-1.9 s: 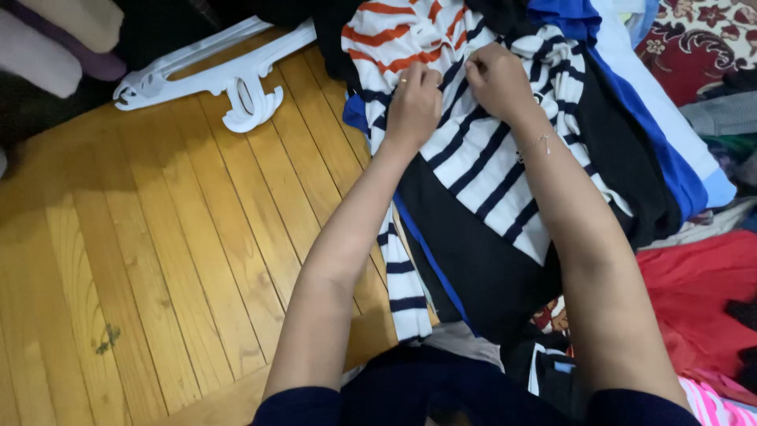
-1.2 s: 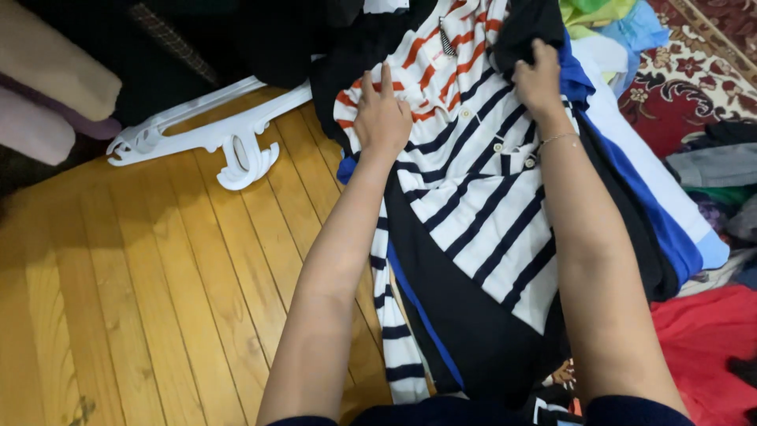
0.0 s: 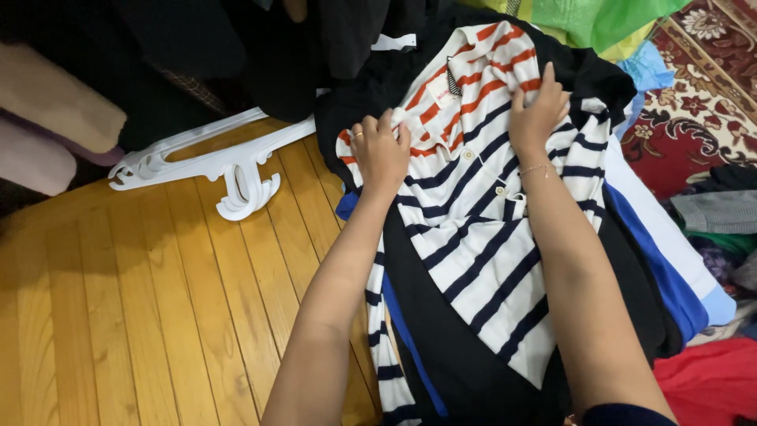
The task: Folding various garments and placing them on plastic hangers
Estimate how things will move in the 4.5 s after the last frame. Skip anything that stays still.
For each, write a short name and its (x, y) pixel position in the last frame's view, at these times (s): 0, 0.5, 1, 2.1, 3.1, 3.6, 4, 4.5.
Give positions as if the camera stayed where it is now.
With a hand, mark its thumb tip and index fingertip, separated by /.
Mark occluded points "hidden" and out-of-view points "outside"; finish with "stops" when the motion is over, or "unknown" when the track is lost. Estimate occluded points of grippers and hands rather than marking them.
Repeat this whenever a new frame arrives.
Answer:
white cardigan with navy and orange stripes: (483, 195) (482, 196) (480, 214) (420, 274) (263, 335) (252, 346) (262, 342) (236, 339)
left hand: (402, 124)/(389, 112) (404, 130)/(393, 124) (423, 163)/(390, 155) (290, 254)/(295, 244) (89, 328)/(85, 312) (99, 324)/(87, 324) (162, 378)/(152, 381) (68, 356)/(62, 357)
right hand: (521, 89)/(550, 64) (536, 94)/(538, 92) (503, 124)/(511, 119) (381, 196)/(372, 172) (305, 223)/(306, 211) (317, 210)/(314, 194) (343, 283)/(352, 256) (371, 226)/(374, 219)

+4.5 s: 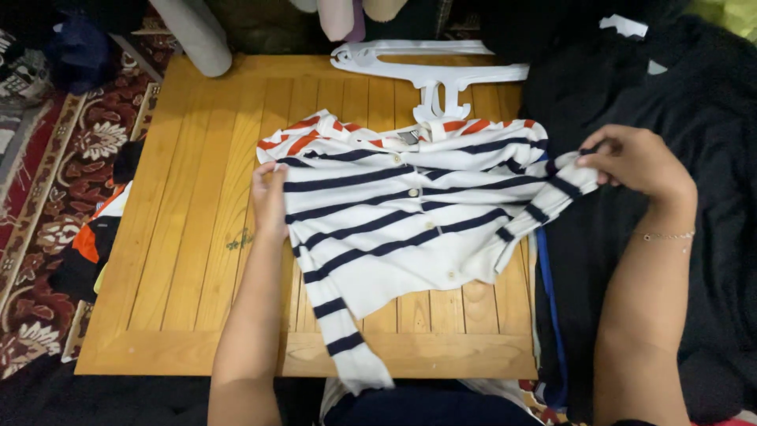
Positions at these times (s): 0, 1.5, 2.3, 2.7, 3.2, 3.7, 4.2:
white cardigan with navy and orange stripes: (414, 211) (396, 203) (409, 196) (409, 188) (413, 237) (413, 235) (415, 229)
left hand: (283, 167)/(275, 167) (195, 168)/(184, 165) (263, 152)/(264, 154) (240, 160)/(243, 165) (310, 172)/(311, 173) (334, 181)/(330, 173) (326, 156)/(328, 137)
right hand: (578, 161)/(581, 157) (562, 160)/(557, 158) (567, 117)/(579, 98) (599, 110)/(604, 111) (482, 197)/(479, 187) (489, 166)/(487, 159) (487, 159)/(488, 138)

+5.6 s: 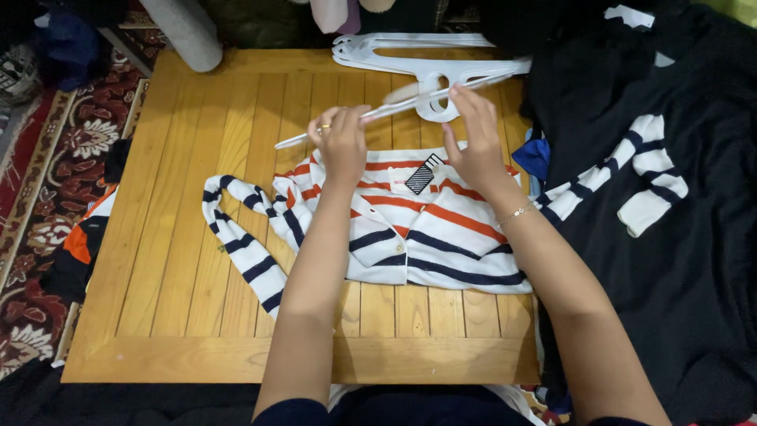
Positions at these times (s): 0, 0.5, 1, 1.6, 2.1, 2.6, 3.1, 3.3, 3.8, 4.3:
white plastic hanger: (408, 103) (402, 119) (443, 98) (463, 105) (446, 128) (416, 134) (422, 127) (398, 138) (394, 133) (384, 138)
left hand: (365, 118)/(369, 110) (344, 109)/(347, 107) (347, 121)/(351, 117) (314, 172)/(319, 175) (309, 172)/(328, 139) (344, 170)/(352, 140) (330, 148)/(336, 119) (358, 148)/(367, 115) (343, 149)/(360, 125) (365, 193)/(352, 133)
right hand: (444, 121)/(449, 94) (433, 165)/(431, 105) (489, 152)/(488, 89) (516, 162)/(509, 97) (503, 180)/(491, 119) (469, 189)/(461, 126) (480, 183)/(468, 119) (455, 194)/(442, 130) (440, 193)/(431, 130) (431, 189)/(421, 142)

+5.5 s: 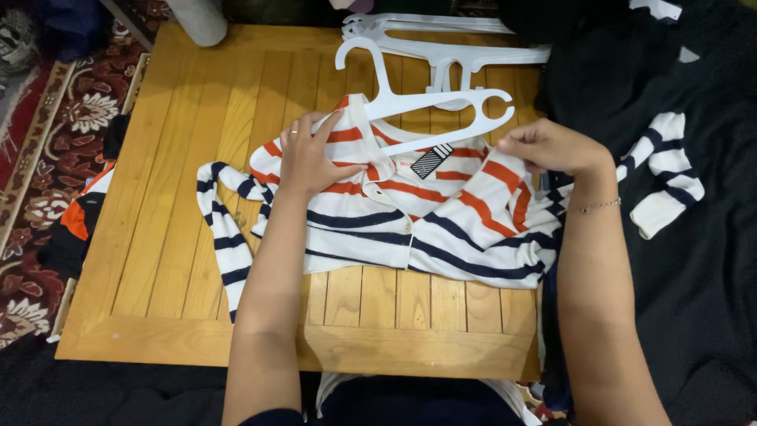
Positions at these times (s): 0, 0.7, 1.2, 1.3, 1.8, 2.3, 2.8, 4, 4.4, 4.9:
white cardigan with navy and orange stripes: (410, 217) (417, 216) (415, 215) (417, 215) (418, 214) (419, 216) (418, 217) (342, 196) (315, 174) (319, 170)
white plastic hanger: (378, 108) (391, 120) (406, 128) (410, 130) (415, 131) (415, 132) (409, 128) (321, 106) (317, 70) (318, 73)
left hand: (364, 170)/(341, 111) (364, 181)/(352, 118) (375, 185)/(370, 126) (380, 186)/(377, 129) (385, 189)/(382, 130) (385, 189)/(381, 130) (385, 183)/(355, 123) (205, 148)/(181, 128) (270, 227)/(263, 225) (280, 208)/(277, 198)
right hand: (499, 145)/(519, 166) (518, 165)/(524, 127) (510, 162)/(514, 125) (504, 166)/(506, 128) (439, 169)/(433, 158) (468, 157)/(467, 125) (472, 182)/(470, 123) (374, 169)/(377, 123) (360, 134)/(370, 92) (358, 134)/(370, 95)

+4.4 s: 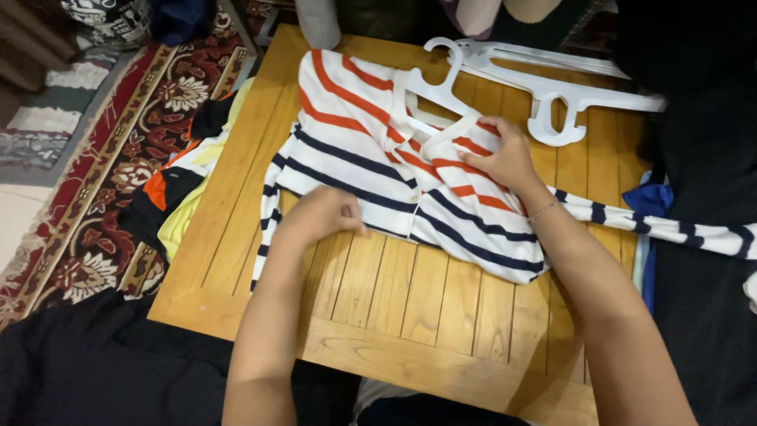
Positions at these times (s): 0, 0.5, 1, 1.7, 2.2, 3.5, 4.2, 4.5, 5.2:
white cardigan with navy and orange stripes: (414, 189) (416, 185) (418, 186) (402, 165) (386, 192) (369, 180) (369, 178) (367, 196) (362, 205)
white plastic hanger: (434, 91) (435, 93) (435, 94) (423, 82) (416, 78) (382, 63) stops
left hand: (365, 234)/(358, 230) (372, 216)/(371, 206) (378, 213)/(372, 212) (340, 186)/(341, 183) (350, 235)/(334, 236) (369, 223)/(360, 204) (398, 286)/(416, 264) (352, 319)/(371, 333) (237, 216)/(251, 206)
right hand: (462, 157)/(480, 118) (460, 157)/(479, 122) (462, 160)/(478, 124) (449, 140)/(466, 105) (445, 137)/(460, 102) (423, 124)/(424, 106) (431, 152)/(434, 128) (434, 140)/(438, 117) (379, 268)/(366, 213)

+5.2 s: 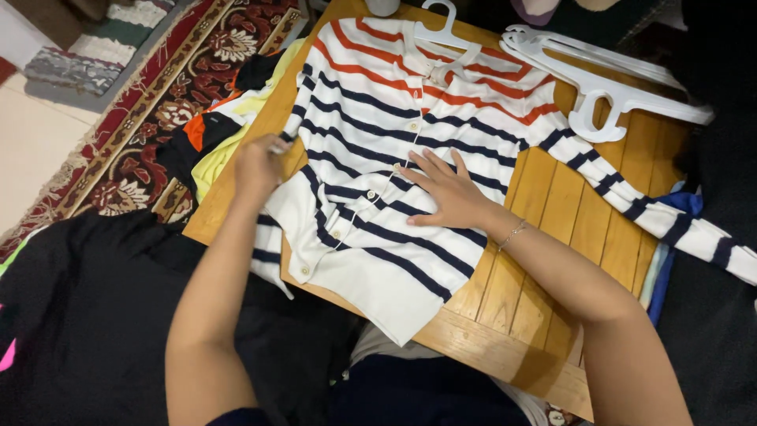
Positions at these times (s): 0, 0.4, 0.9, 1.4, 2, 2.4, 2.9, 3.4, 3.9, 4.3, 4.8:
white cardigan with navy and orange stripes: (393, 172) (397, 171) (384, 176) (380, 185) (377, 190) (383, 182) (368, 173) (363, 175) (363, 175) (363, 175) (369, 169)
left hand: (275, 160)/(290, 152) (308, 166)/(302, 143) (215, 226)/(224, 213) (291, 196)/(293, 179) (342, 177)/(334, 152) (366, 126)/(349, 103) (357, 96)/(336, 78) (351, 97)/(334, 79) (383, 142)/(391, 123) (390, 128)/(388, 116) (406, 88)/(407, 78)
right hand: (404, 226)/(400, 173) (408, 235)/(401, 177) (409, 242)/(401, 183) (402, 283)/(381, 227) (392, 289)/(369, 251) (447, 119)/(455, 88) (439, 86)/(453, 63) (425, 80)/(442, 55) (420, 120)/(428, 91) (428, 132)/(436, 109) (431, 64)/(420, 51)

